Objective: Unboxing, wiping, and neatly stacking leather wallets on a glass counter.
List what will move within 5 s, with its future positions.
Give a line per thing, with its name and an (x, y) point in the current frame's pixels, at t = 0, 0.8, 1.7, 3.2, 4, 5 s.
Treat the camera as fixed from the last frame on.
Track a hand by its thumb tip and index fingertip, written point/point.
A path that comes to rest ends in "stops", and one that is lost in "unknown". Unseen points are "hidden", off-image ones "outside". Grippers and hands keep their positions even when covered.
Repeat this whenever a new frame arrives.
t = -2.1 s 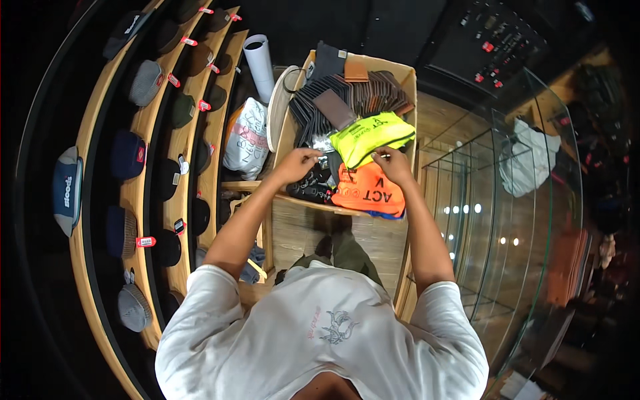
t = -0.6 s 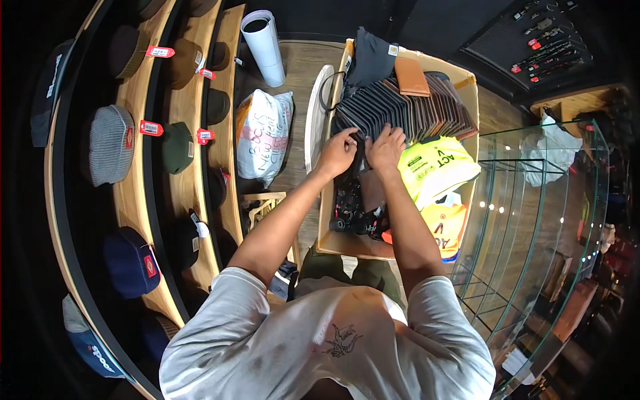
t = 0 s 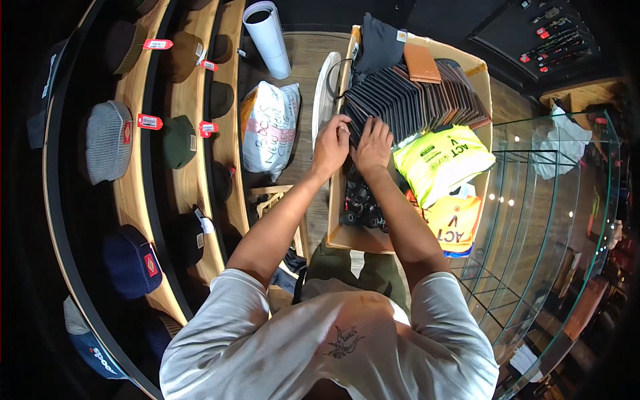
stack of black wallets: (372, 108) (378, 119) (347, 145) (388, 140) (524, 359) (512, 384)
left hand: (346, 128)/(350, 119) (374, 136)/(356, 113) (352, 132)/(365, 137) (373, 128)/(377, 133) (531, 355)/(536, 340) (526, 386)/(524, 379)
right hand: (361, 137)/(374, 117) (376, 142)/(392, 130) (370, 154)/(370, 139) (412, 144)/(444, 118) (518, 366)/(535, 370) (515, 389)/(512, 394)

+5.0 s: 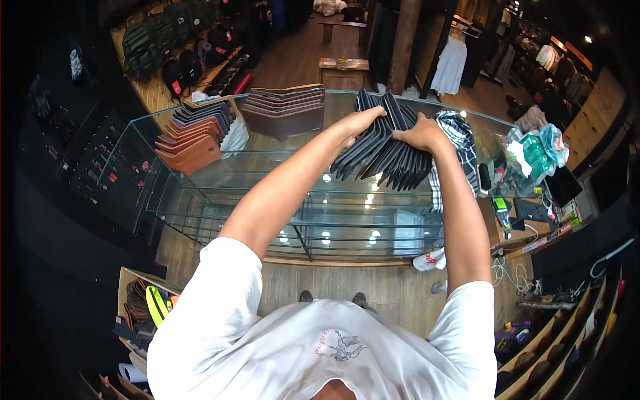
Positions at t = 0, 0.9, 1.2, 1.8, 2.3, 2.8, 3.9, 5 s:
stack of black wallets: (385, 148) (376, 136) stops
stack of tan and navy wallets: (195, 137) (195, 137) (195, 137) (216, 138) (199, 136) (189, 143) (169, 148) (121, 154)
tan leather wallet: (190, 157) (190, 157) (190, 157) (218, 169) (249, 271) stops
left hand: (382, 114)/(377, 125) (316, 109)/(317, 116) (153, 126)/(168, 123) (173, 112)/(190, 112) (166, 114)/(185, 113) (192, 207)/(188, 188) (173, 167)/(147, 162) (127, 172)/(111, 174)
right hand: (390, 136)/(421, 120) (409, 121)/(422, 102) (285, 143)/(278, 135) (244, 93)/(253, 98) (215, 100)/(218, 105) (204, 93)/(221, 84) (154, 138)/(174, 125) (113, 120)/(121, 111)

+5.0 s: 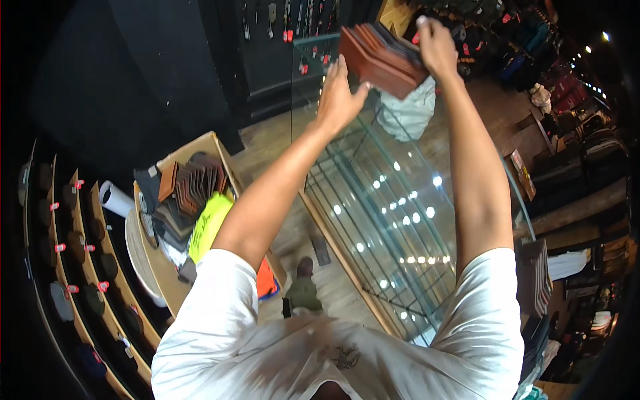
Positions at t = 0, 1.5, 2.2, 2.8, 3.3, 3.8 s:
tan leather wallet: (321, 250) (322, 244) (338, 269) (365, 137) (369, 78) (376, 76)
left hand: (368, 86)/(339, 56) (307, 258)/(306, 255) (338, 280)/(341, 269) (336, 138)/(347, 131) (350, 90)/(331, 66) (366, 80)/(343, 47)
right hand: (421, 21)/(427, 21) (322, 255)/(334, 253) (348, 280)/(356, 271) (386, 162)/(379, 145) (392, 94)/(394, 78) (391, 92)/(413, 78)

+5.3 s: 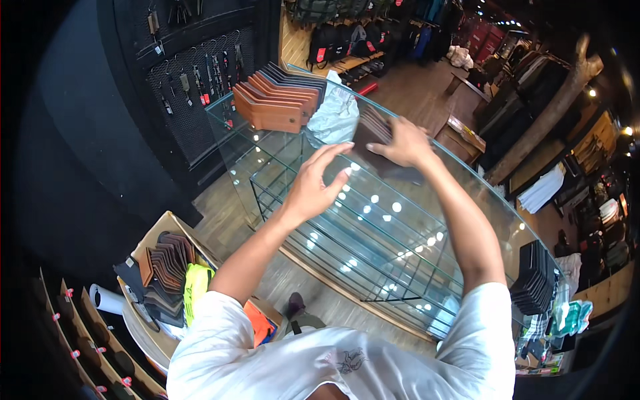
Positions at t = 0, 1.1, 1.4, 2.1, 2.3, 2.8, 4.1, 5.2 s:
stack of black wallets: (534, 278) (533, 282) (526, 276) (514, 251) (516, 245) stops
stack of dark brown wallets: (385, 143) (352, 121) stops
black and white plaid cloth: hidden (549, 307) (549, 307) (549, 307) (543, 298) (541, 303) (413, 360) (447, 345)
black leather wallet: hidden hidden hidden (503, 273) (508, 275) (511, 278) (400, 283) (420, 290)
left hand: (349, 171)/(351, 145) (504, 288)/(510, 269) (532, 261)/(518, 250) (518, 238)/(520, 228) (494, 262)/(509, 251) (494, 269)/(505, 266) (399, 302)/(420, 278) (414, 306)/(432, 292)
right hand: (374, 149)/(391, 122) (558, 282)/(557, 281) (543, 285)/(544, 279) (525, 298)/(537, 290) (530, 307)/(535, 304) (546, 297)/(547, 291) (414, 313)/(420, 287) (434, 325)/(459, 295)

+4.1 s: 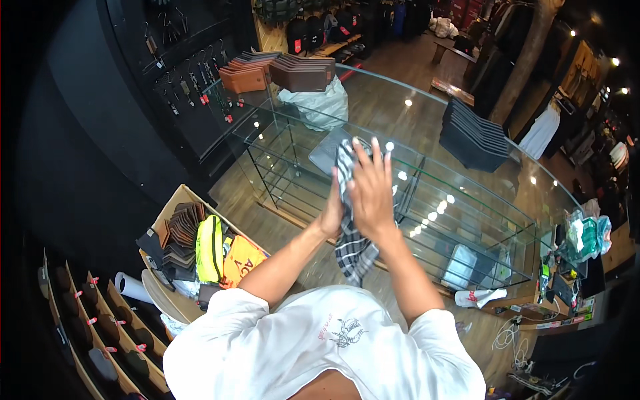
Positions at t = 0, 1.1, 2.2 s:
black and white plaid cloth: (352, 215) (392, 205) (396, 229)
black leather wallet: (335, 155) (366, 170) (384, 192)
left hand: (336, 169)/(363, 161) (364, 186)/(386, 180) (384, 212)/(388, 201)
right hand: (352, 179)/(351, 154) (384, 198)/(400, 165) (406, 201)/(401, 199)

